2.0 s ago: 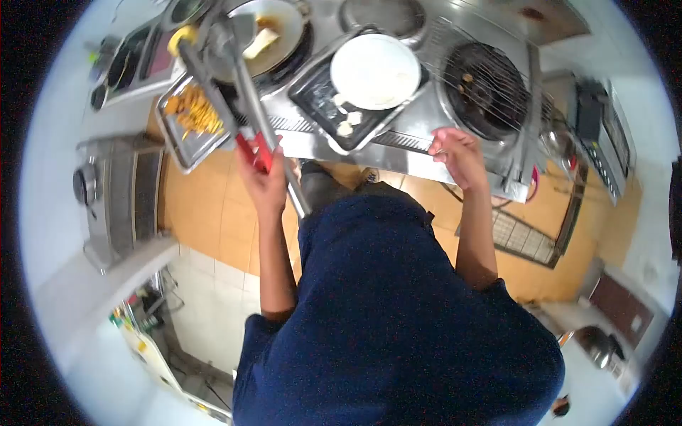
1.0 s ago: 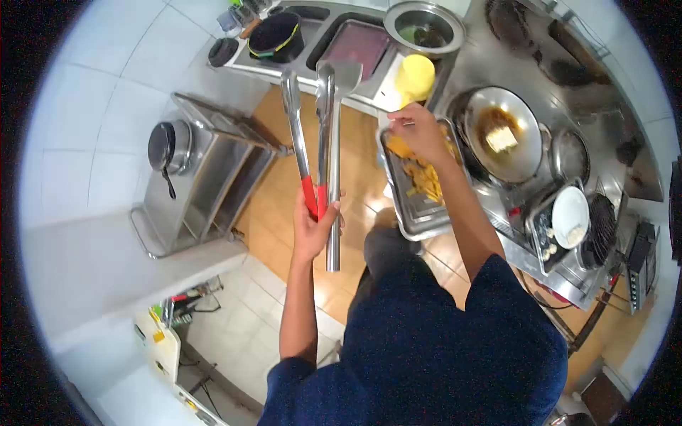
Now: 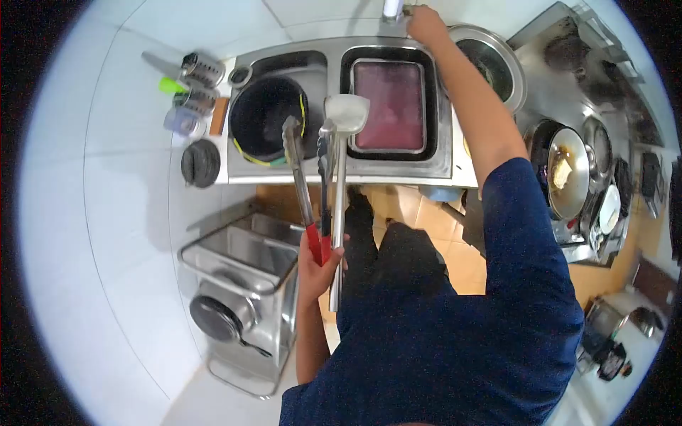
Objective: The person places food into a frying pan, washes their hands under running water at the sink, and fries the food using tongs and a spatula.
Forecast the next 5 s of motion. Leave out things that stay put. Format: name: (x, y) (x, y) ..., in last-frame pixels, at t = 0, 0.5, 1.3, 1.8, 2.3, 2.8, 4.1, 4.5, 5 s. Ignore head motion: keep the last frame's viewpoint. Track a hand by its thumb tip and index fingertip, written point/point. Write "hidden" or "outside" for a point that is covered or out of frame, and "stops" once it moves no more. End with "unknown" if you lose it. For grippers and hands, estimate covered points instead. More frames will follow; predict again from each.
metal tongs with red grips: (313, 192) (326, 150) (339, 138) (338, 137) (336, 135) (338, 132) (343, 126) (339, 125) (337, 125)
long metal spatula: (340, 192) (345, 159) (355, 150) (355, 151) (355, 148) (357, 147) stops
left hand: (343, 248)/(325, 231) (332, 210)/(322, 189) (350, 191)/(340, 172) (351, 191)/(340, 171) (349, 187)/(337, 168) (351, 186)/(341, 167) (355, 179)/(343, 158) stops
right hand: (410, 28)/(407, 11) (404, 66)/(408, 54) (370, 93)/(373, 92) (377, 96)/(375, 91) (373, 95)/(371, 96) (364, 98)/(363, 100) (360, 60)/(357, 61) (358, 54)/(369, 59) (383, 59)/(384, 60)

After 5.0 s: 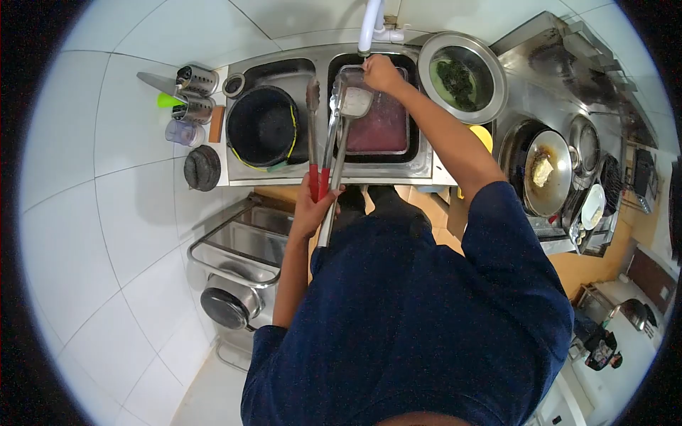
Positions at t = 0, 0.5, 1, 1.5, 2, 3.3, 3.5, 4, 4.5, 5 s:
metal tongs with red grips: (322, 145) (317, 144) (319, 142) (320, 141) (322, 140) (321, 142) (322, 138) (334, 133) (334, 161) (376, 223)
long metal spatula: (339, 160) (335, 161) (336, 161) (334, 162) (336, 162) (335, 162) (338, 161) (360, 158) (393, 164) (445, 226)
left hand: (337, 191)/(327, 176) (333, 190)/(322, 174) (331, 190)/(323, 172) (331, 189)/(321, 168) (332, 191)/(323, 168) (331, 191)/(319, 169) (336, 187)/(325, 167) (350, 181)/(343, 170) (352, 203)/(346, 196) (385, 247)/(385, 250)
right hand: (365, 73)/(366, 73) (383, 74)/(377, 67) (394, 72)/(388, 63) (387, 80)/(382, 71) (386, 86)/(382, 78) (360, 124)/(368, 124) (349, 143)/(356, 145) (353, 170)/(352, 179) (392, 190)/(393, 197) (439, 243)/(442, 249)

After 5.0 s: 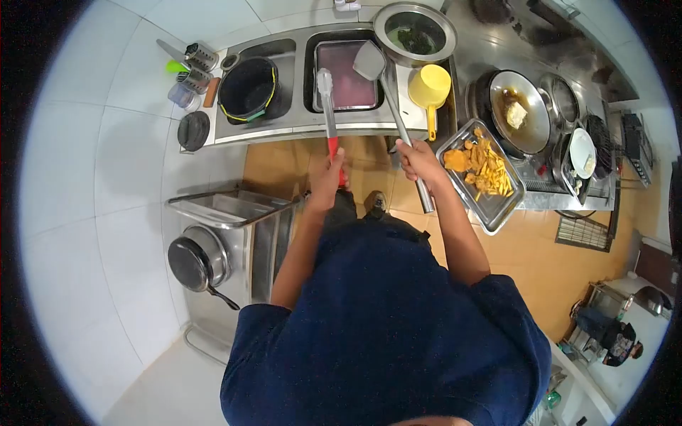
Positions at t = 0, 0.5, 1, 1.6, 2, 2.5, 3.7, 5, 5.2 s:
metal tongs with red grips: (330, 126) (340, 164) (335, 242) (422, 266) (512, 247) (531, 211) (559, 190) (554, 180) (555, 178)
long metal spatula: (400, 122) (405, 169) (390, 228) (484, 255) (544, 243) (567, 211) (600, 166) (602, 181) (604, 182)
left hand: (340, 150)/(344, 163) (348, 194)/(356, 206) (346, 267)/(353, 272) (429, 292)/(428, 295) (509, 274)/(504, 277) (527, 241)/(522, 239) (567, 214)/(561, 215) (560, 213)/(553, 209) (558, 211)/(553, 208)
right hand: (397, 141)/(403, 152) (398, 197)/(401, 197) (388, 257)/(391, 255) (480, 283)/(483, 284) (535, 275)/(535, 283) (558, 249)/(558, 256) (599, 182)/(596, 180) (602, 199)/(597, 186) (602, 201)/(598, 190)

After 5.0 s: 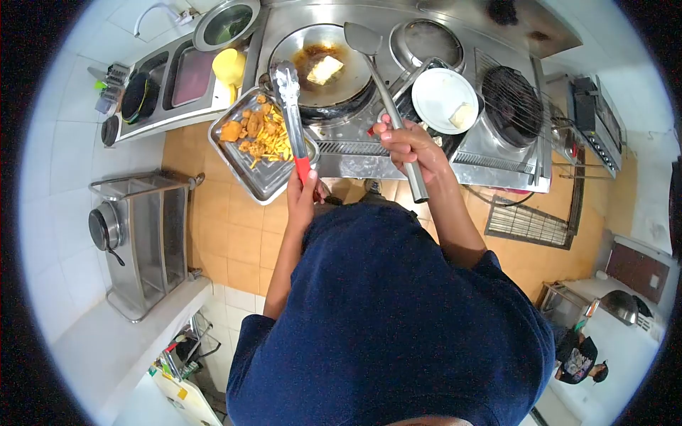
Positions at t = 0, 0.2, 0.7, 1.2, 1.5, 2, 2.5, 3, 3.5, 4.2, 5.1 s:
metal tongs with red grips: (294, 126) (298, 123) (300, 126) (314, 101) (329, 104) (327, 108) (323, 111) (330, 112) (336, 108) (298, 122) (281, 126)
long metal spatula: (390, 106) (390, 106) (381, 108) (348, 82) (366, 90) (347, 111) (343, 113) (347, 115) (355, 111) (382, 118) (376, 111)
left hand: (312, 170)/(314, 166) (312, 167)/(313, 165) (315, 166)/(316, 163) (343, 152)/(333, 136) (362, 172)/(344, 140) (352, 174)/(336, 143) (347, 176)/(334, 151) (347, 180)/(335, 149) (351, 174)/(343, 144) (307, 166)/(296, 163) (289, 167)/(278, 165)
right hand: (386, 135)/(387, 120) (383, 139)/(386, 124) (379, 143)/(379, 138) (342, 123)/(343, 125) (358, 121)/(353, 125) (376, 142)/(371, 136) (369, 150)/(375, 153) (364, 176)/(360, 153) (347, 145)/(344, 142) (386, 166)/(395, 178) (389, 163)/(398, 171)

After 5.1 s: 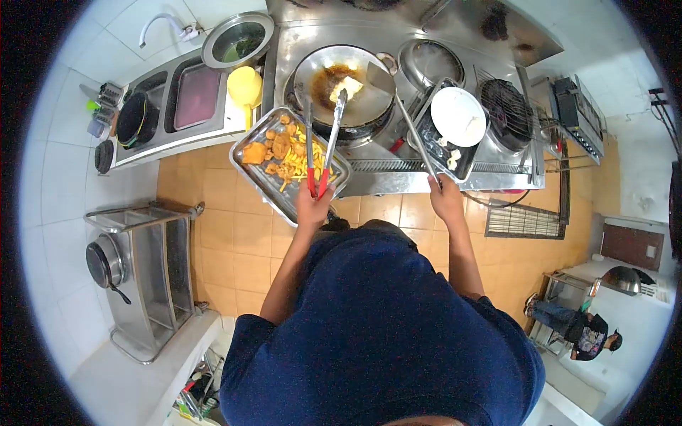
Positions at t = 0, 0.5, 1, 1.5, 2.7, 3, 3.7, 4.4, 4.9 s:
metal tongs with red grips: (322, 146) (319, 144) (317, 148) (335, 152) (336, 154) (345, 153) (364, 153) stops
long metal spatula: (412, 130) (418, 124) (434, 127) (442, 122) (441, 133) (440, 137) (440, 138) (427, 135) (416, 129)
left hand: (333, 186)/(320, 185) (330, 187)/(317, 185) (339, 181)/(325, 182) (362, 184)/(351, 187) (362, 189)/(349, 191) (368, 188)/(354, 188) (376, 187)/(357, 180) (372, 187)/(351, 179) (371, 190)/(351, 181)
right hand: (429, 177)/(435, 183) (444, 171)/(451, 171) (465, 157)/(465, 144) (476, 144)/(470, 130) (480, 168)/(472, 147) (478, 175)/(472, 152) (473, 176)/(469, 156) (460, 174)/(455, 154) (449, 170)/(444, 148)

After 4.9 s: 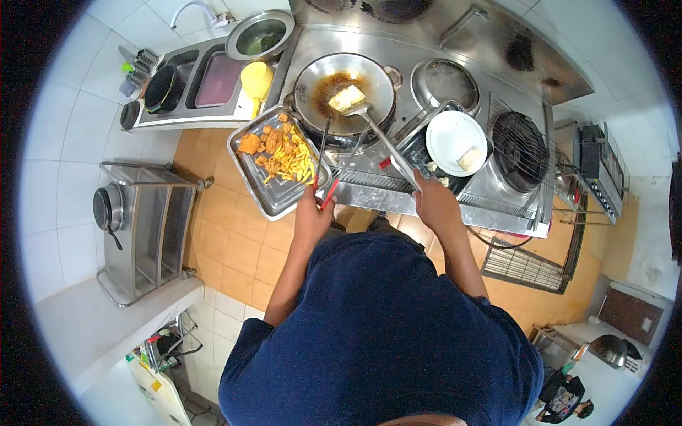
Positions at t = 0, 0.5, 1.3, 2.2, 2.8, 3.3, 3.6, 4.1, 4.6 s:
metal tongs with red grips: (335, 164) (331, 164) (332, 165) (333, 163) (320, 168) (308, 173) (314, 179) (334, 213) (336, 214)
long metal spatula: (390, 147) (388, 147) (384, 143) (387, 147) (380, 154) (370, 162) (377, 169) (382, 178) (379, 179)
left hand: (333, 199)/(318, 187) (332, 199)/(316, 189) (333, 200)/(316, 189) (331, 196)/(316, 187) (317, 202)/(304, 190) (301, 207)/(290, 196) (312, 214)/(299, 205) (338, 248)/(322, 238) (340, 248)/(324, 235)
right hand: (417, 195)/(418, 171) (416, 193)/(417, 170) (410, 190)/(412, 166) (415, 195)/(417, 171) (407, 207)/(411, 182) (392, 217)/(399, 191) (399, 218)/(405, 193) (396, 228)/(402, 200) (390, 230)/(398, 203)

